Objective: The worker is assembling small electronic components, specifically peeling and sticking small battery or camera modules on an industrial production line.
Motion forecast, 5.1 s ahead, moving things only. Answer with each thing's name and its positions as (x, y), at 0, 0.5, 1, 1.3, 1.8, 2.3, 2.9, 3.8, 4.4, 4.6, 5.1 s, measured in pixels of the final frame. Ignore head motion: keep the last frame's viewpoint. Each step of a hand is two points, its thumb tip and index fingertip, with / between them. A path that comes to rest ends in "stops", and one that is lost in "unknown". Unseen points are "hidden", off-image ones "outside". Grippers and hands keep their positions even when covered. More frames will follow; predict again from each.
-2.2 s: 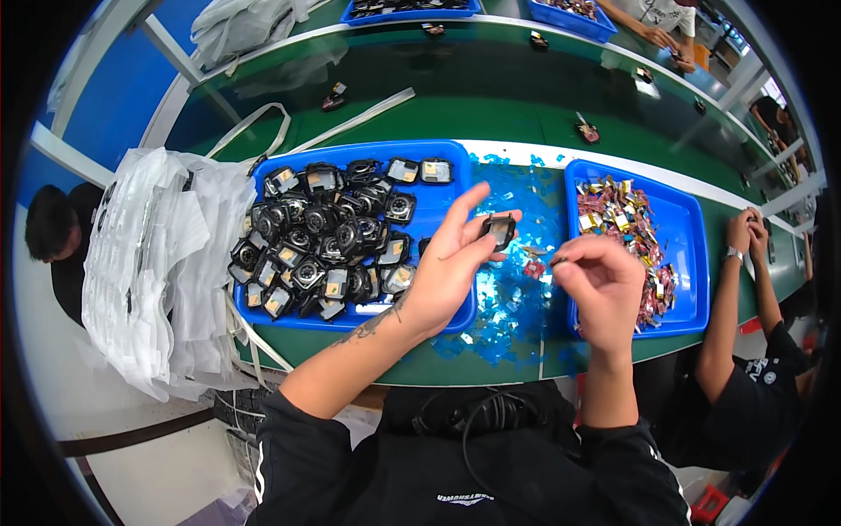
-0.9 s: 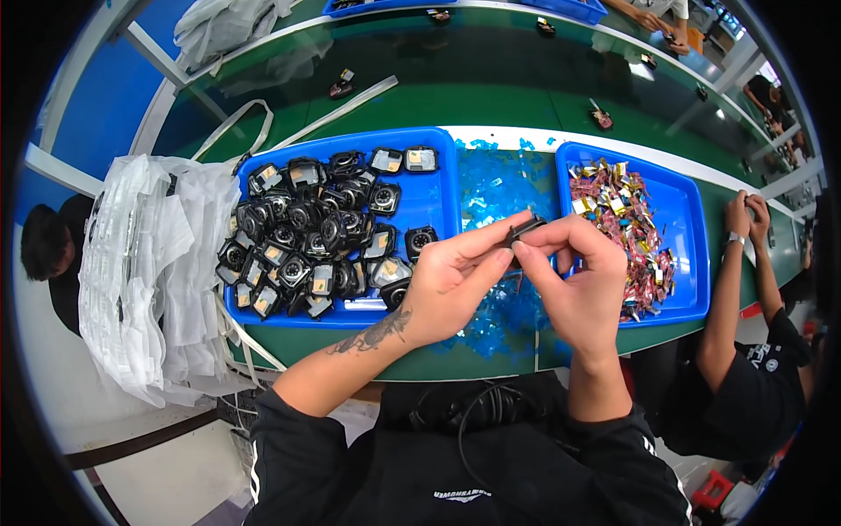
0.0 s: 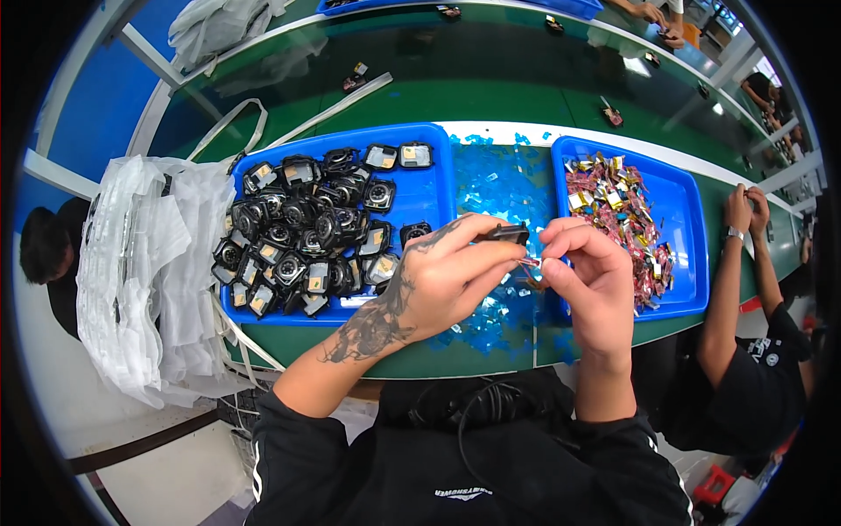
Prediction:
black smartwatch casing: (505, 235) (509, 232) (501, 233) (501, 184) (544, 101) stops
red circuit board with battery: (530, 264) (526, 266) (501, 258) (517, 206) (549, 110) stops
black smartwatch casing: (378, 196) (378, 196) (378, 196) (378, 196) (410, 195) (444, 194) (482, 253) (484, 225) (485, 205) (506, 204) (513, 211)
red circuit board with battery: hidden hidden hidden hidden hidden (583, 176) (533, 264) (541, 238) (547, 220) (508, 250) (513, 252)
left hand: (504, 262)/(521, 245) (511, 262)/(527, 223) (500, 253)/(513, 204) (442, 205)/(441, 164) (384, 197)/(380, 177) (449, 194)/(448, 178) (518, 272)/(527, 251) (525, 207)/(518, 191) (498, 217)/(495, 162) (495, 226)/(500, 173) (506, 241)/(515, 192)
right hand: (545, 265)/(547, 252) (529, 257)/(548, 235) (517, 251)/(536, 217) (526, 187)/(524, 146) (550, 100)/(555, 94) (585, 174)/(589, 166) (540, 256)/(542, 236) (561, 198)/(554, 183) (544, 214)/(551, 200) (517, 226)/(522, 210) (519, 227)/(520, 220)

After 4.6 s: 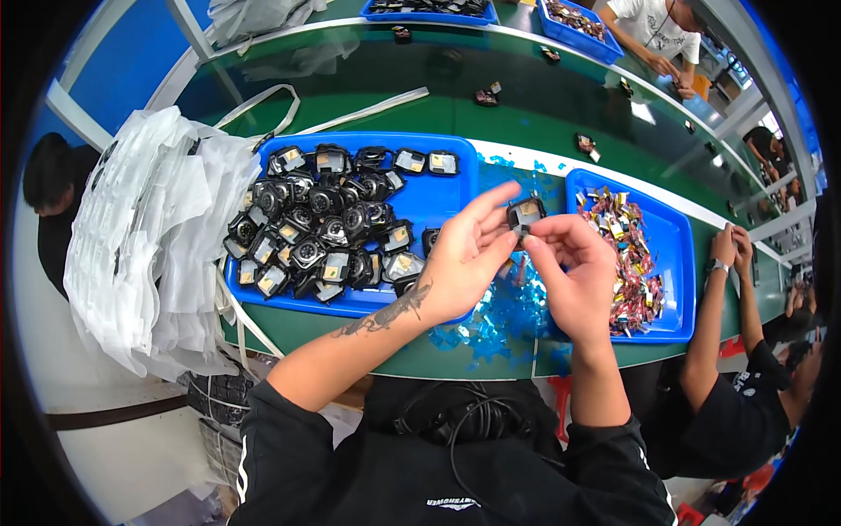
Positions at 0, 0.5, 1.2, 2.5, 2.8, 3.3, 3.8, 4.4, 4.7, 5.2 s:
black smartwatch casing: (527, 216) (533, 222) (540, 233) (528, 253) (519, 247) (534, 253) (532, 247) (502, 108) hidden hidden
red circuit board with battery: (520, 260) (524, 263) (535, 276) (536, 258) (536, 252) (544, 250) (537, 244) (497, 107) hidden hidden
left hand: (510, 238)/(518, 190) (520, 251)/(530, 209) (519, 258)/(538, 217) (523, 278)/(531, 266) (529, 270)/(529, 262) (529, 275)/(537, 231) (528, 269)/(526, 222) (403, 427)/(400, 421) (355, 401)/(352, 397) (371, 377)/(374, 376)
right hand: (531, 239)/(537, 225) (532, 240)/(534, 234) (539, 252)/(547, 240) (560, 276)/(562, 271) (560, 265)/(557, 272) (548, 266)/(572, 239) (538, 260)/(564, 233) (502, 119)/(512, 103) (530, 98)/(534, 85) (412, 363)/(363, 359)

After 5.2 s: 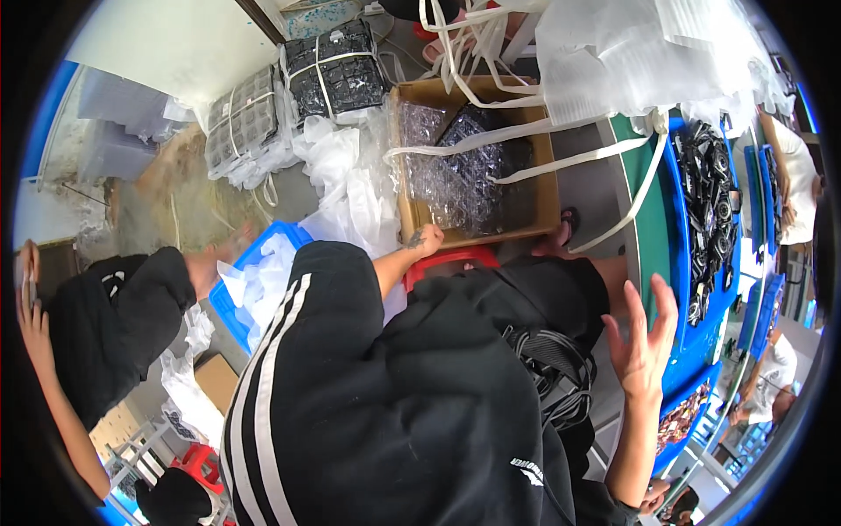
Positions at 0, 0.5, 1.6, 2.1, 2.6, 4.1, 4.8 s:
red circuit board with battery: hidden hidden hidden hidden (526, 252) (700, 381) (698, 360)
left hand: (438, 235)/(438, 237) (473, 234)/(476, 229) (539, 348)/(539, 348) (453, 229)/(451, 229) (518, 260)/(523, 246) (691, 381)/(694, 377) (692, 361)/(695, 357)
right hand: (613, 321)/(631, 287) (624, 313)/(643, 301) (627, 304)/(628, 273) (615, 309)/(627, 278) (600, 371)/(649, 336) (701, 385)/(704, 384) (692, 374)/(698, 379)

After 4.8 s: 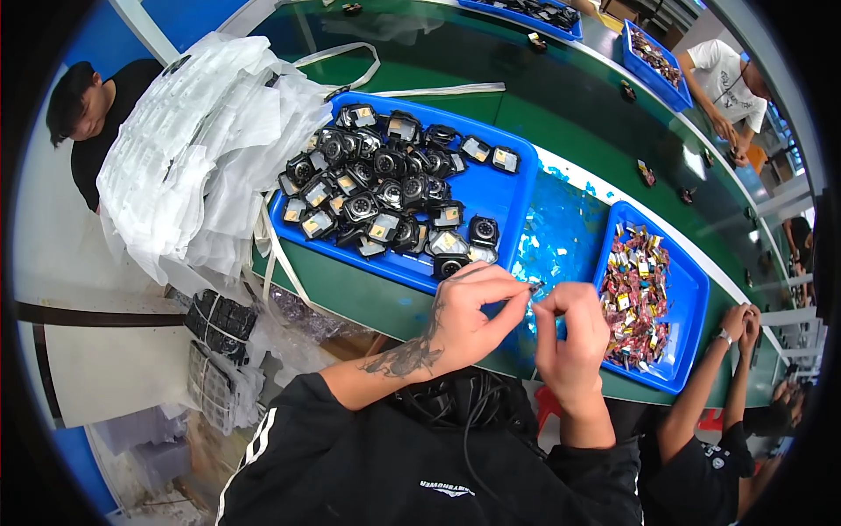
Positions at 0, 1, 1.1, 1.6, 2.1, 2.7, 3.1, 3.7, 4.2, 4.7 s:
black smartwatch casing: (505, 159) (526, 184) (558, 241) (580, 247) (564, 235) (581, 240) (581, 241) (587, 247) (582, 249) (576, 263)
red circuit board with battery: (532, 288) (609, 310) (596, 306) (606, 259) (589, 260) (607, 248) (604, 256) (576, 277) (607, 270) (598, 278)
left hand: (521, 298)/(524, 289) (511, 176)/(516, 172) (542, 224)/(546, 217) (550, 258)/(564, 242) (543, 237)/(553, 223) (548, 263)/(559, 236) (547, 268)/(557, 238) (563, 263)/(574, 234) (536, 287)/(567, 269) (541, 292)/(560, 279)
right hand: (547, 301)/(552, 302) (575, 306)/(577, 295) (567, 298)/(571, 287) (564, 267)/(564, 257) (578, 279)/(580, 263) (562, 266)/(568, 257) (563, 265)/(567, 258) (581, 283)/(601, 275) (576, 290)/(579, 278) (571, 299)/(573, 289)

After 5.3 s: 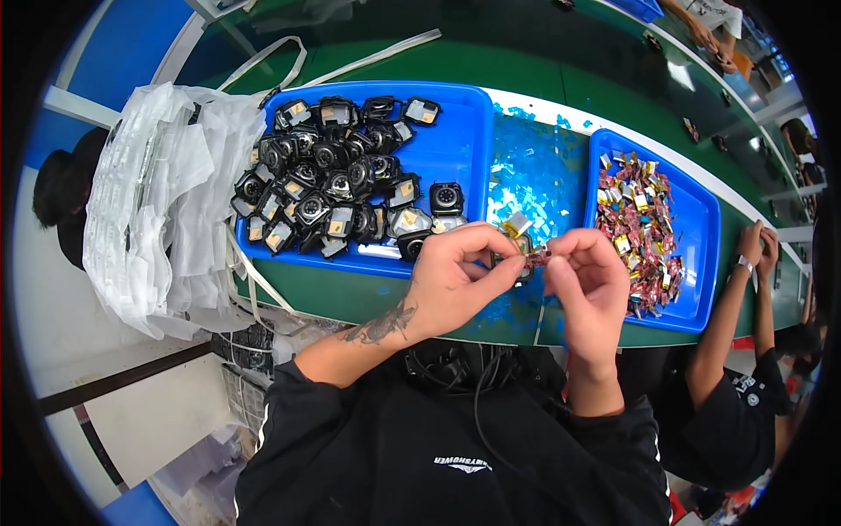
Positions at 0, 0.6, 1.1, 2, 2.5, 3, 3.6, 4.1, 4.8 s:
black smartwatch casing: (518, 246) (515, 245) (548, 123) (636, 63) stops
red circuit board with battery: (528, 243) (524, 245) (551, 133) (636, 58) stops
black smartwatch casing: (422, 112) (422, 112) (422, 112) (451, 157) (470, 189) (540, 187) (502, 202) (517, 222) (537, 192)
red circuit board with battery: hidden hidden hidden hidden (648, 213) (577, 244) (541, 214) (546, 245) (540, 236)
left hand: (517, 268)/(520, 255) (513, 261)/(509, 213) (431, 372)/(452, 351) (341, 128)/(332, 87) (474, 181)/(485, 177) (564, 233)/(571, 221) (532, 225)/(532, 218) (547, 234)/(551, 232) (525, 208)/(537, 169)
right hand: (543, 265)/(555, 247) (531, 256)/(556, 225) (562, 137)/(564, 101) (426, 154)/(428, 146) (652, 228)/(656, 222) (606, 219)/(604, 210) (554, 209)/(560, 206) (560, 228)/(556, 211) (544, 219)/(543, 196)

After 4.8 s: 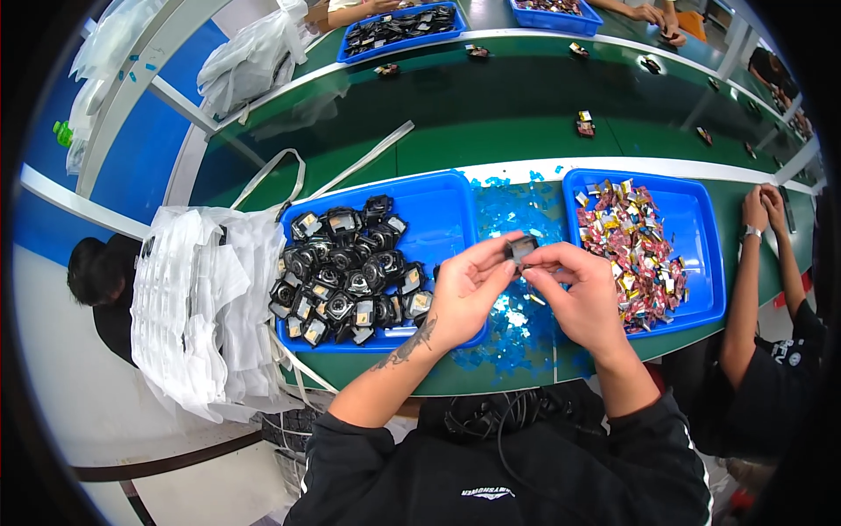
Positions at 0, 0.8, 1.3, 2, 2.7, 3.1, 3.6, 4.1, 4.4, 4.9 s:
black smartwatch casing: (522, 250) (536, 253) (551, 269) (531, 276) (536, 268) (506, 263) (550, 136) (582, 135) stops
red circuit board with battery: (530, 289) (538, 290) (559, 301) (546, 312) (539, 275) (491, 267) (544, 131) (579, 129) stops
black smartwatch casing: hidden hidden hidden hidden hidden hidden hidden (444, 234) (488, 258) (489, 260)
red circuit board with battery: hidden hidden hidden hidden hidden hidden hidden (587, 202) (574, 239) (509, 304)
left hand: (511, 269)/(516, 230) (518, 276)/(528, 244) (516, 284)/(529, 248) (522, 297)/(526, 280) (527, 289)/(532, 247) (479, 253)/(482, 216) (399, 243)/(390, 218) (444, 229)/(430, 220) (490, 253)/(501, 229) (511, 268)/(514, 263)
right hand: (530, 274)/(524, 254) (534, 271)/(538, 260) (541, 274)/(558, 268) (552, 281)/(551, 283) (542, 282)/(561, 266) (545, 253)/(545, 212) (548, 133)/(555, 120) (584, 206)/(586, 189) (581, 236)/(584, 219) (524, 278)/(525, 252)

